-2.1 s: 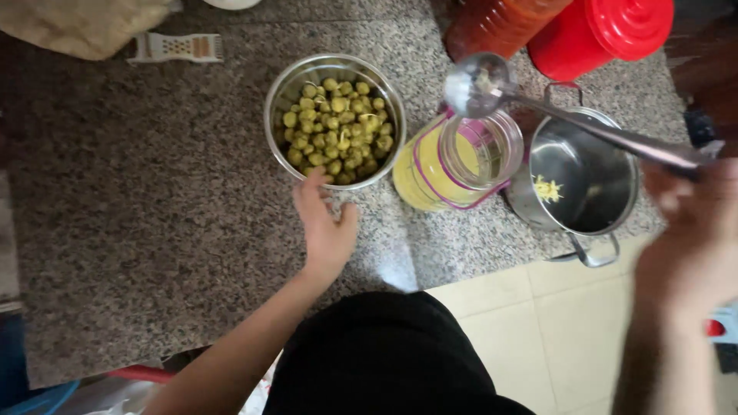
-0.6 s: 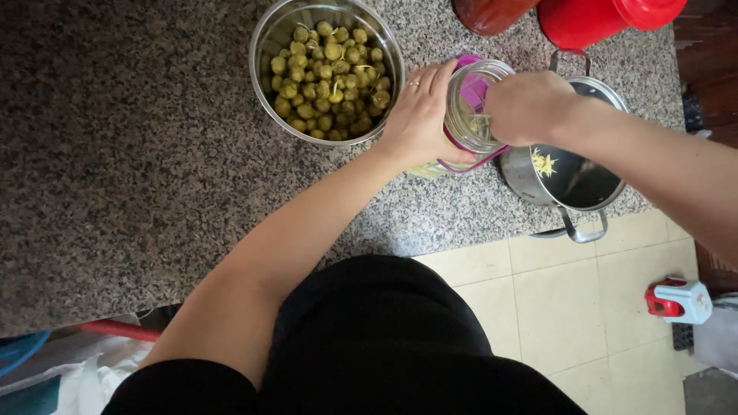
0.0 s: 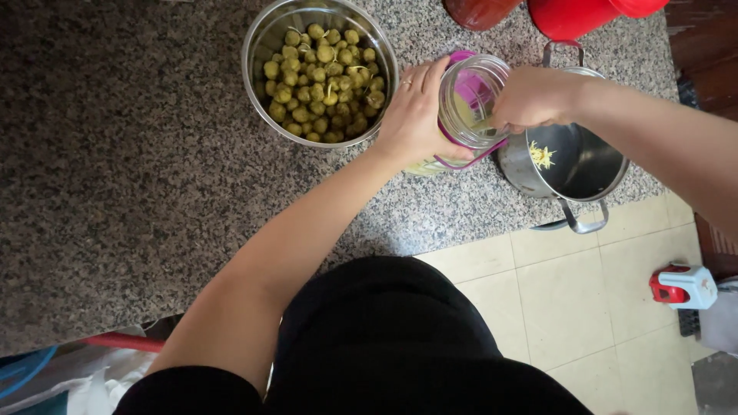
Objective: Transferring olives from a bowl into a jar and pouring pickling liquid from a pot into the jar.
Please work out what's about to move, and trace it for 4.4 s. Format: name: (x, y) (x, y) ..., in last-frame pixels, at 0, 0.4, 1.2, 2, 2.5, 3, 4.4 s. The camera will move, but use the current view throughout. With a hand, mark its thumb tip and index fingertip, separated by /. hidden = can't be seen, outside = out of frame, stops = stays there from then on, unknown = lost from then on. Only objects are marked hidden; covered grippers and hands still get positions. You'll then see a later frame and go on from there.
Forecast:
metal slotted spoon: (481, 113) (483, 122) (467, 111) (471, 121) (473, 126) (475, 119) (465, 133)
left hand: (473, 154)/(445, 54) (472, 155)/(446, 55) (474, 161)/(449, 61) (474, 161)/(450, 65) (473, 160)/(448, 64) (472, 161)/(448, 65) (465, 165)/(443, 70)
right hand: (504, 126)/(516, 136) (498, 128)/(506, 136) (504, 128)/(490, 108) (483, 138)/(490, 144) (477, 118)/(483, 121) (524, 138)/(505, 138) (475, 127)/(477, 134)

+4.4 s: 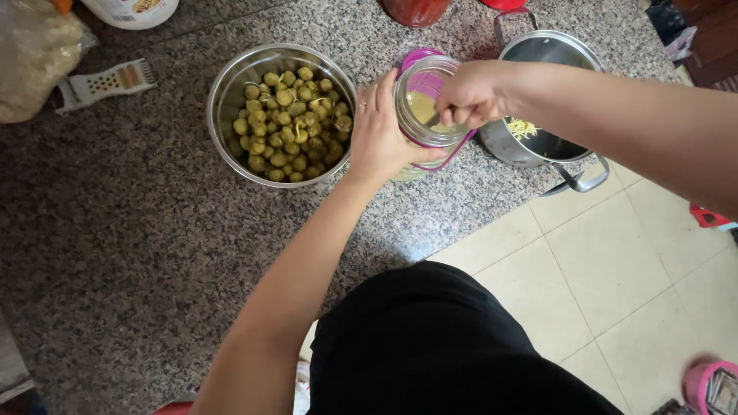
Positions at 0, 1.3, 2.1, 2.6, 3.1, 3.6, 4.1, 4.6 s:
metal slotted spoon: (431, 121) (430, 110) (423, 111) (440, 120) (427, 114) (424, 112) (450, 117) (424, 101)
left hand: (442, 152)/(390, 70) (445, 154)/(404, 68) stops
right hand: (440, 112)/(443, 118) (470, 112)/(471, 108) (442, 108)/(449, 99) (459, 121)/(462, 116) (435, 105)/(437, 115) (427, 116)/(440, 113) (472, 98)/(463, 101) (466, 91)/(474, 90)

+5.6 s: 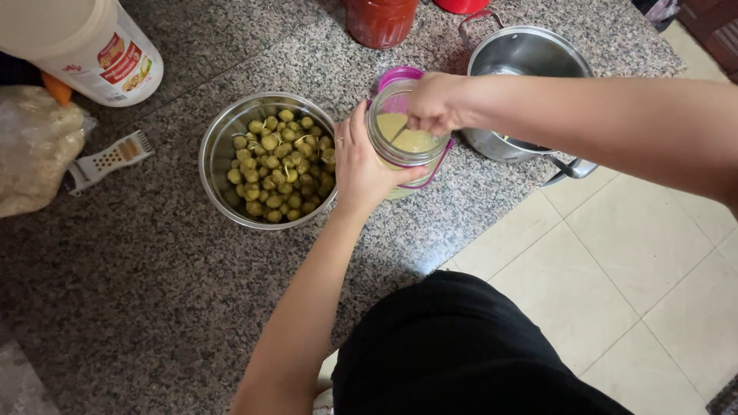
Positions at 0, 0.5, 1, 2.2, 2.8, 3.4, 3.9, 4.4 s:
metal slotted spoon: (399, 133) (407, 121) hidden (389, 124) (393, 137) (414, 144) (416, 143) (420, 142)
right hand: (413, 112)/(411, 123) (403, 111)/(404, 112) (410, 139)/(413, 143) (410, 117)/(414, 120) (396, 135)/(415, 126) (416, 131)/(429, 122) (430, 129)/(441, 125) (440, 118)/(449, 119)

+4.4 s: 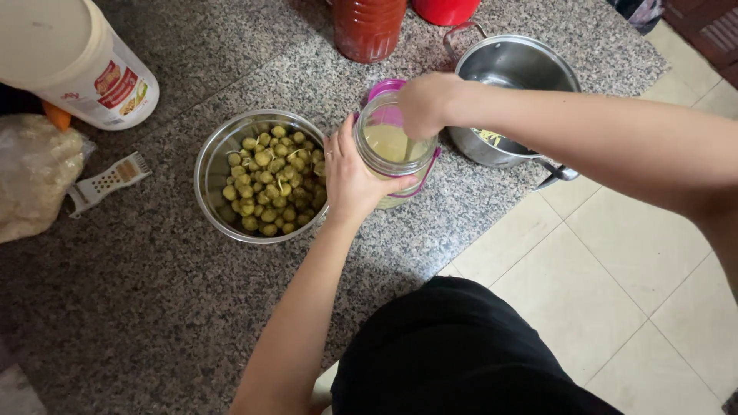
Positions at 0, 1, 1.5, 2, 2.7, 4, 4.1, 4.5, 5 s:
metal slotted spoon: (409, 150) (402, 135) (391, 132) (384, 131) (406, 152) (404, 153) (407, 145) (408, 148) (404, 138)
right hand: (428, 126)/(437, 126) (414, 119)/(417, 113) (401, 129)/(419, 111) (395, 121)/(405, 119) (418, 133)/(422, 127) (401, 139)/(411, 129) (420, 126)/(425, 123) (427, 125)/(433, 125) (416, 121)/(421, 115)

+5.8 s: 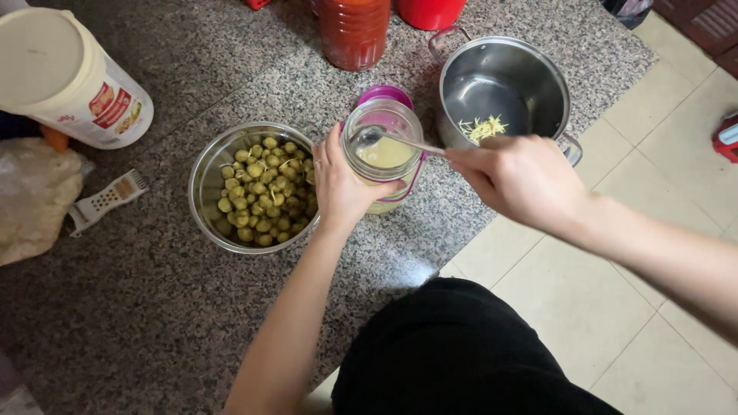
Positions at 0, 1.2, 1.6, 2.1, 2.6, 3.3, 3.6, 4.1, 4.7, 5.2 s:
metal slotted spoon: (424, 146) (442, 155) (449, 162) (459, 155) (479, 147) (534, 106) (510, 118) (486, 129) (506, 124) (506, 124)
glass jar with purple handle: (382, 154) (382, 154) (382, 154) (392, 147) (417, 141) (414, 149) (405, 153) (380, 180) (413, 169) (407, 172)
left hand: (405, 189)/(340, 125) (405, 187)/(341, 121) (403, 185)/(341, 123) (412, 181)/(352, 117) (433, 173)/(380, 106) (430, 181)/(374, 103) (351, 166)/(351, 182) (353, 191)/(355, 201) (364, 191)/(374, 204) (357, 190)/(369, 201)
right hand: (463, 167)/(455, 160) (511, 178)/(526, 194) (518, 180)/(534, 198) (528, 173)/(539, 188) (559, 166)/(557, 180) (602, 133)/(604, 146) (546, 119)/(546, 136) (526, 140)/(524, 130) (440, 193)/(442, 172) (410, 189)/(422, 180)

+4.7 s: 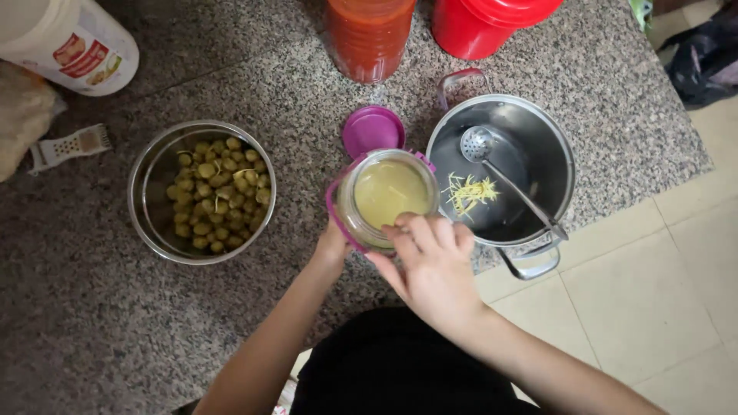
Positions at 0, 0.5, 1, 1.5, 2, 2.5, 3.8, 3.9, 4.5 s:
glass jar with purple handle: (383, 201) (380, 199) (373, 204) (366, 221) (374, 224) (375, 221) (375, 205) (377, 203) (390, 186)
left hand: (329, 204)/(345, 215) (324, 199)/(342, 209) (315, 190)/(343, 199) (290, 237)/(313, 240) (316, 230)/(300, 254) (341, 225)/(290, 246) (359, 209)/(290, 218) (360, 207)/(290, 214) (380, 189)/(315, 171)
right hand: (371, 256)/(384, 232) (353, 234)/(370, 228) (356, 214)/(373, 220) (401, 224)/(406, 220) (396, 222)/(418, 224) (396, 228)/(424, 212) (419, 198)/(437, 208) (424, 194)/(438, 207) (446, 194)/(442, 206)

